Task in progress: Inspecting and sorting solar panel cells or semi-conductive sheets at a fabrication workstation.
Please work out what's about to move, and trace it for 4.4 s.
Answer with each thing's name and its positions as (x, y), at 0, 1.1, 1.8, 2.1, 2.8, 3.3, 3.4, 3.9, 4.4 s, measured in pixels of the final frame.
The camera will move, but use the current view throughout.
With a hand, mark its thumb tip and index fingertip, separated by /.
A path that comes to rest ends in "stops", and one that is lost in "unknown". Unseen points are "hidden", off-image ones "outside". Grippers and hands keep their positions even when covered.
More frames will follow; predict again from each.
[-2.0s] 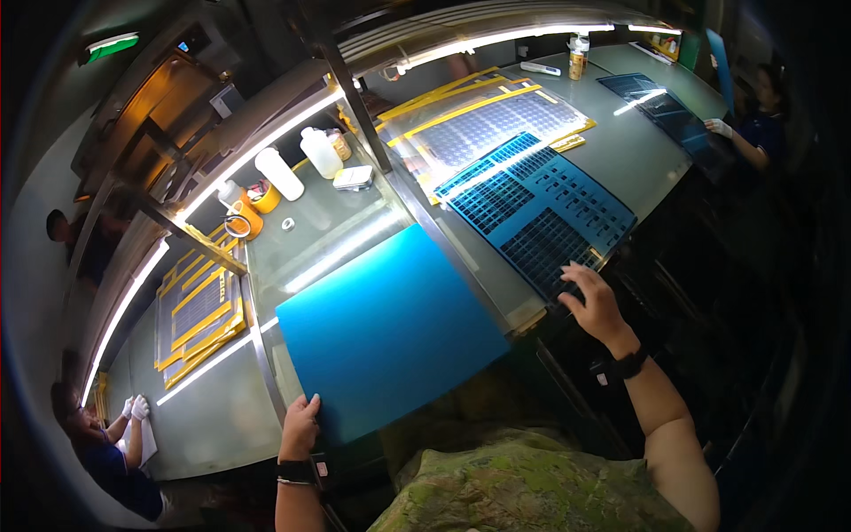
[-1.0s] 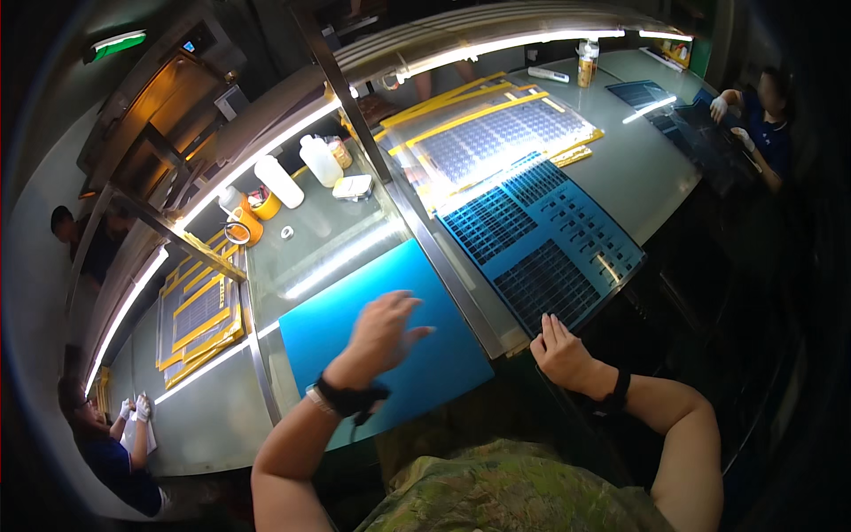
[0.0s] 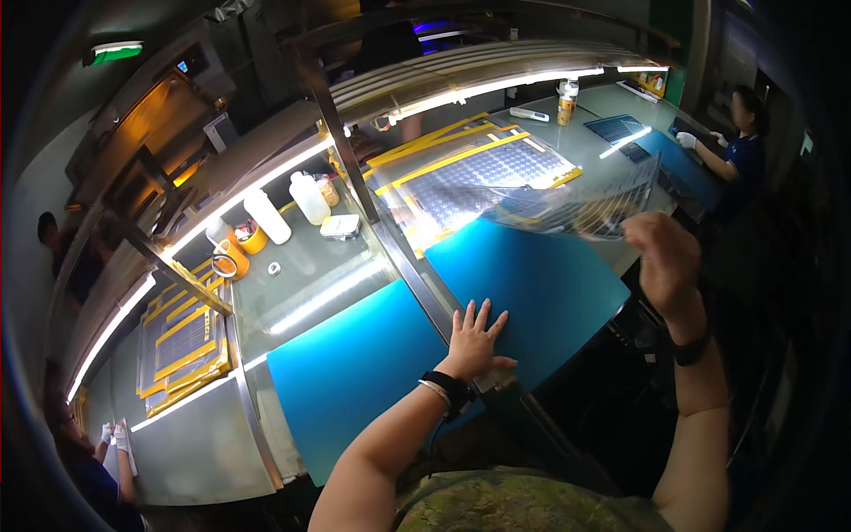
clear film with black grids and connector patterns: (558, 206) (533, 275) (522, 287) (541, 292) (496, 252) (387, 382) (384, 388) (365, 384) (365, 385)
right hand: (642, 229)/(638, 230) (600, 339)/(599, 342) (554, 229)/(565, 230) (526, 216)/(535, 221) (478, 165)/(476, 160) (512, 393)/(525, 388) (507, 425)/(517, 426) (481, 404)/(491, 400) (485, 407)/(496, 402)

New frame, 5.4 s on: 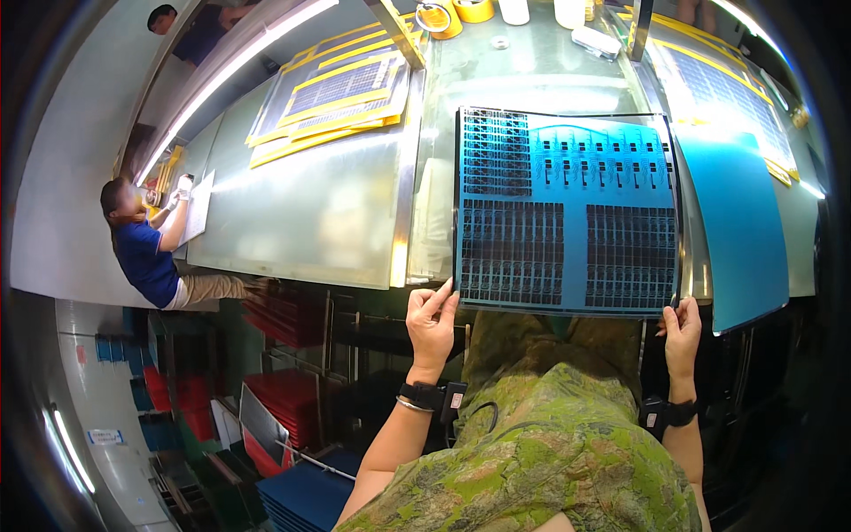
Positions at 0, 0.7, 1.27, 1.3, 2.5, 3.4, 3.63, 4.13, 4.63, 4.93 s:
blue panel: (566, 213) (566, 213) (566, 213) (566, 213) (559, 196) (556, 229) stops
clear film with black grids and connector patterns: (566, 210) (551, 212) (549, 215) (550, 215) (605, 198) hidden hidden hidden hidden hidden
blue panel: (734, 223) (734, 223) (734, 223) (734, 223) (734, 223) (741, 229) (744, 260) (771, 228) (725, 223) (714, 229)
clear film with black grids and wavy lines: hidden hidden hidden hidden hidden hidden hidden (780, 241) (731, 227) (753, 245)
left hand: (455, 296)/(450, 280) (434, 301)/(436, 318) (473, 207)/(451, 158) (473, 193)/(449, 147) (232, 237)/(189, 175) (643, 226)/(652, 184) (665, 176)/(663, 159) (689, 144)/(713, 184) (660, 185)/(681, 205) (666, 203)/(688, 241)
right hand: (668, 308)/(673, 311) (651, 232)/(651, 196) (630, 167)/(633, 131) (629, 168)/(633, 131) (703, 200)/(700, 188) (748, 276)/(736, 277) (750, 312)/(747, 298) (748, 291)/(756, 264) (661, 298)/(669, 284) (719, 296)/(715, 299)

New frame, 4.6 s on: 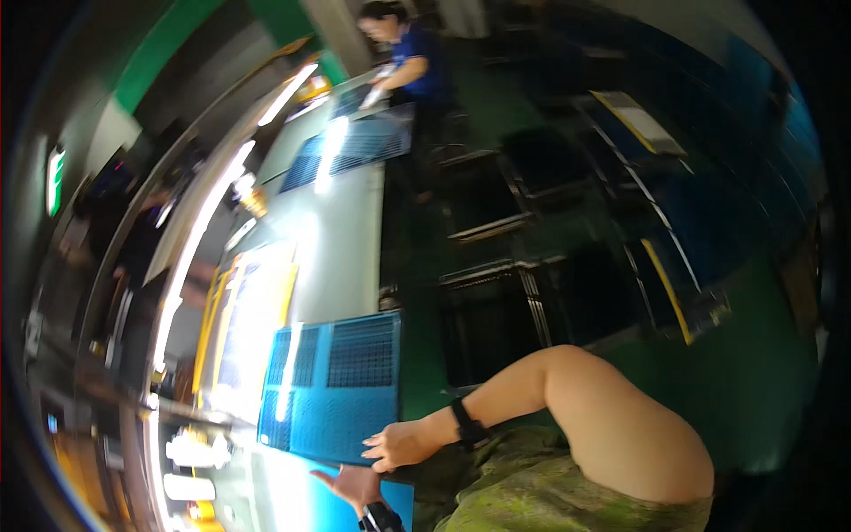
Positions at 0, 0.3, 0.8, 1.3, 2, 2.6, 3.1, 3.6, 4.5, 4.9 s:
blue panel: (326, 499) (326, 499) (326, 499) (326, 499) (326, 499) (326, 499) (326, 499) (326, 499) (326, 499) (354, 528)
blue panel: (332, 388) (343, 392) (343, 374) (347, 362) stops
clear film with black grids and wavy lines: (332, 388) (328, 391) (157, 381) (320, 506) (346, 530) (360, 530) (358, 526) (360, 523) (370, 519) (362, 520)
left hand: (308, 469)/(327, 434) (322, 460)/(353, 429) (356, 418)/(373, 410) outside outside outside outside outside outside outside
right hand: (392, 470)/(381, 462) (374, 429)/(378, 431) (200, 305)/(200, 307) (393, 438)/(365, 418) (430, 472)/(432, 465) (434, 467)/(431, 460) (434, 465)/(429, 459) (362, 461)/(327, 449) (436, 475)/(396, 464) (431, 466)/(437, 467)

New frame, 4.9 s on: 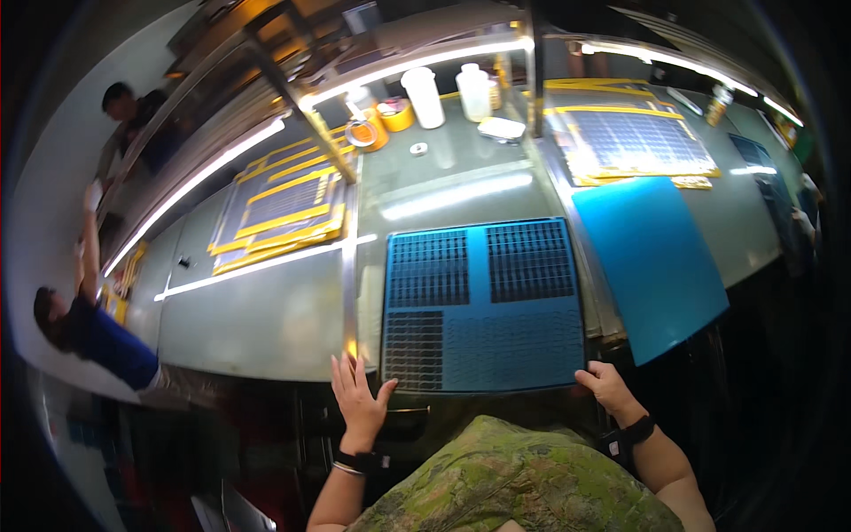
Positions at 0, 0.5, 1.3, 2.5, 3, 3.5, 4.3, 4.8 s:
blue panel: (481, 306) (487, 301) outside hidden hidden hidden hidden hidden
blue panel: (652, 263) (652, 263) (652, 263) (649, 312) (761, 450) (688, 464) (683, 454) (679, 453)
left hand: (393, 382)/(360, 357) (385, 375)/(388, 389) (449, 370)/(432, 311) (423, 366)/(419, 305) unknown
right hand: (577, 374)/(572, 377) (576, 360)/(565, 349) outside (663, 378)/(651, 377) (709, 490)/(705, 489) (651, 482)/(648, 485) (646, 472)/(644, 474) (645, 470)/(643, 472)

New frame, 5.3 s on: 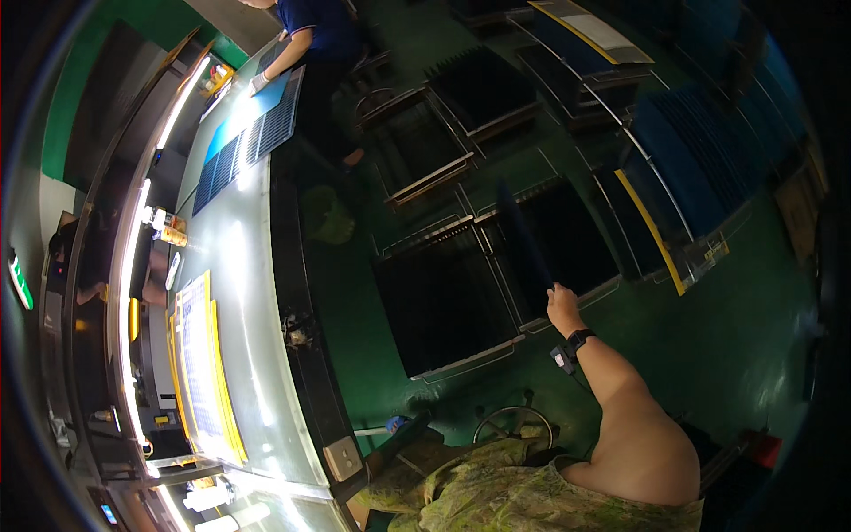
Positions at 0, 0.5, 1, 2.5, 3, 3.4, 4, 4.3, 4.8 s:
blue panel: hidden hidden hidden (146, 478) outside stops
clear film with dense black pattern: hidden hidden hidden (146, 478) outside stops
blue panel: hidden hidden hidden hidden hidden hidden (382, 217) (280, 353) (321, 525)
right hand: (548, 290)/(553, 287) (536, 281)/(542, 280) (399, 296)/(400, 296) (326, 382)/(346, 392) (426, 324)/(434, 319) (434, 327)/(440, 325) (474, 291)/(474, 284) (382, 421)/(368, 401) (367, 510)/(367, 508)

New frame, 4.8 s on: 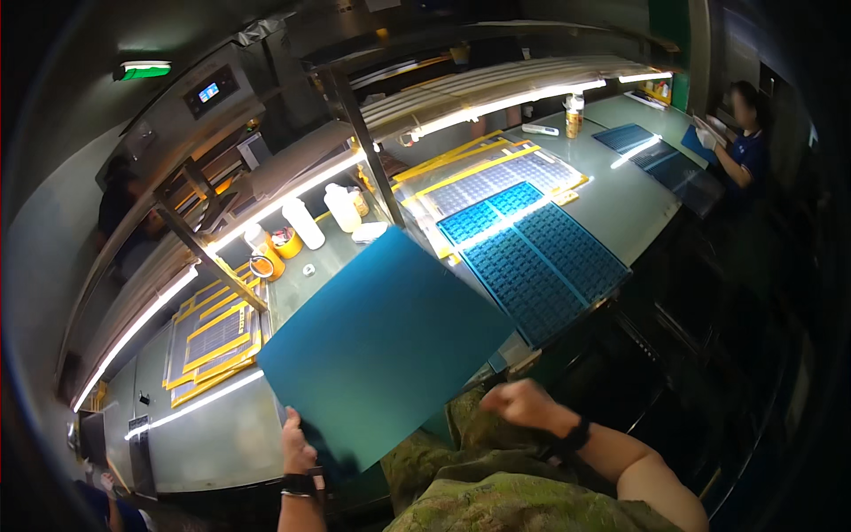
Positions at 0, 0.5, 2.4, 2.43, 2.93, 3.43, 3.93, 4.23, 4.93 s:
blue panel: (532, 257) (532, 257) (532, 257) (532, 257) (537, 227) (557, 272) (537, 258) (533, 266) (531, 269)
clear film with dense black pattern: hidden hidden hidden hidden (544, 235) (559, 270) (549, 262) (539, 247) (502, 251)
blue panel: (379, 346) (392, 381) (346, 352) (360, 360) (389, 381) (381, 373) stops
left hand: (291, 403)/(311, 401) (296, 411)/(308, 420) (228, 396)/(245, 400) (236, 398)/(252, 403) (290, 400)/(284, 405) (525, 321)/(512, 283) (536, 327)/(520, 296) (511, 314)/(500, 297) (425, 292)/(457, 288)
right hand: (490, 406)/(486, 404) (536, 371)/(542, 340) (487, 296)/(473, 272) (488, 309)/(481, 278) (595, 292)/(590, 279) (656, 277)/(654, 276) (554, 370)/(560, 349) (589, 285)/(591, 288) (656, 281)/(648, 270)

